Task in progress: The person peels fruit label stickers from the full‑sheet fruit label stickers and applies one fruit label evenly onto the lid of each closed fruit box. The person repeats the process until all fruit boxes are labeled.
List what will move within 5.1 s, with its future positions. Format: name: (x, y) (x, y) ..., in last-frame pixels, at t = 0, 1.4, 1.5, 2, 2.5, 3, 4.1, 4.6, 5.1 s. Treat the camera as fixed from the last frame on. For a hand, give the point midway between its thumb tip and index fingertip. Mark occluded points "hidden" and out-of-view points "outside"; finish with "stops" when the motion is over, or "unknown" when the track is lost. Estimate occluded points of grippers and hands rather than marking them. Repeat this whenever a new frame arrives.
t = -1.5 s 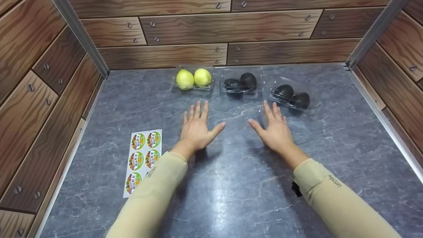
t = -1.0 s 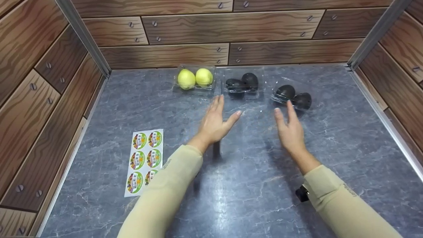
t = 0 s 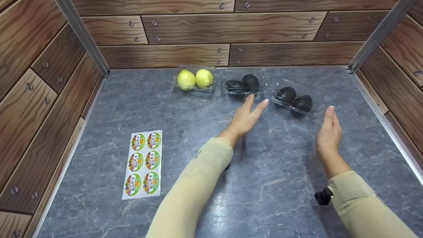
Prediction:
clear plastic box of two avocados: (293, 100) (295, 100) (295, 99) (296, 99) (295, 101) (294, 106) (287, 114) (284, 117) (278, 119)
left hand: (264, 102) (279, 96) (279, 96) (281, 97) (280, 100) (280, 104) (273, 115) (269, 119) (263, 121)
right hand: (335, 112) (334, 113) (334, 113) (332, 113) (331, 114) (330, 118) (327, 125) (324, 128) (319, 130)

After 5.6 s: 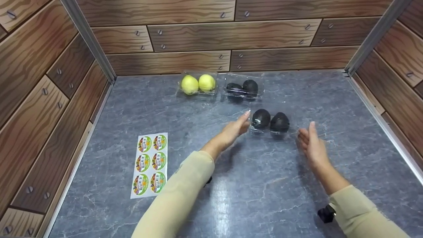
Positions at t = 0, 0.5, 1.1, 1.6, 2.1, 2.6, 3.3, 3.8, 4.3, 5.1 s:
clear plastic box of two avocados: (271, 120) (263, 121) (257, 121) (257, 121) (258, 121) (254, 121) (243, 121) (237, 121) stops
left hand: (254, 122) (246, 122) (238, 121) (236, 113) (239, 114) (239, 114) (228, 116) (221, 116) unknown

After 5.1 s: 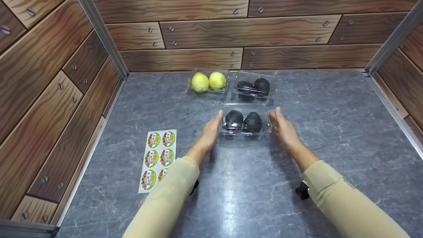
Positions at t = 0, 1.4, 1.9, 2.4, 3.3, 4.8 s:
sheet of fruit label stickers: (159, 158) (159, 158) (159, 158) (159, 158) (161, 158) (172, 155)
round fruit label sticker: (169, 139) (169, 139) (169, 139) (169, 139) (169, 138) (181, 135)
left hand: (226, 116) (161, 124) (155, 136) (158, 146) (161, 149) (175, 146)
right hand: (278, 115) (237, 107) (204, 120) (180, 149) (181, 159) (193, 156)

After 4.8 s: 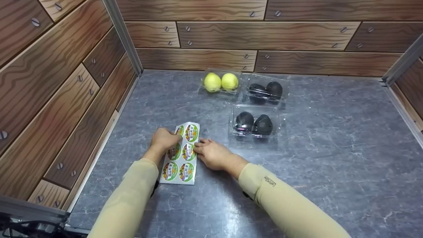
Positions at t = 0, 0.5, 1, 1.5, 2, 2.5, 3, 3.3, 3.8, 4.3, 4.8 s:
sheet of fruit label stickers: (181, 152) (181, 152) (181, 150) (186, 146) (195, 141) (208, 135) (216, 133) (219, 134) (222, 135) (223, 136) (219, 134)
round fruit label sticker: (192, 133) (192, 133) (195, 132) (202, 129) (211, 125) (224, 118) (232, 116) (234, 116) (236, 117) (235, 118) (232, 115)
left hand: (184, 143) (185, 143) (187, 136) (190, 127) (198, 122) (209, 117) (217, 117) (221, 118) (229, 124) (230, 128) (227, 125)
right hand: (202, 154) (202, 153) (203, 153) (210, 137) (230, 116) (237, 116) (243, 116) (244, 118) stops

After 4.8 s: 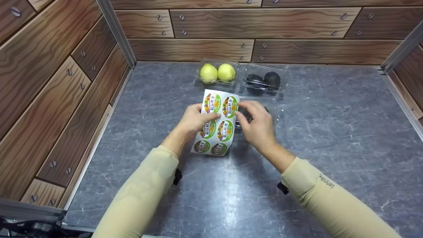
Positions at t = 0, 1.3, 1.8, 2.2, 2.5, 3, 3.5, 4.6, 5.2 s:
left hand: (225, 118) (232, 118) (237, 116) (238, 117) (238, 118) (238, 117) (237, 117) (232, 117) (230, 119)

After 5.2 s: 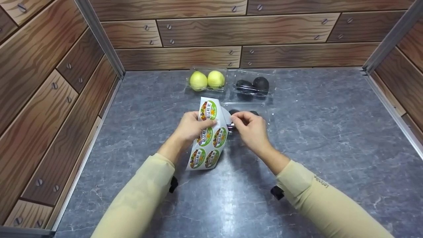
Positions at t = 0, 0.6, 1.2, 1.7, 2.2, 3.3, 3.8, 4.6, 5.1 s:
sheet of fruit label stickers: (211, 136) (208, 136) (207, 137) (206, 138) (202, 139) (190, 141) (189, 143) stops
left hand: (222, 125) (220, 126) (218, 127) (216, 127) (212, 128) (197, 131) (195, 132) (190, 130) (184, 126)
right hand: (237, 121) (238, 120) (240, 120) (240, 120) (243, 120) (247, 119) stops

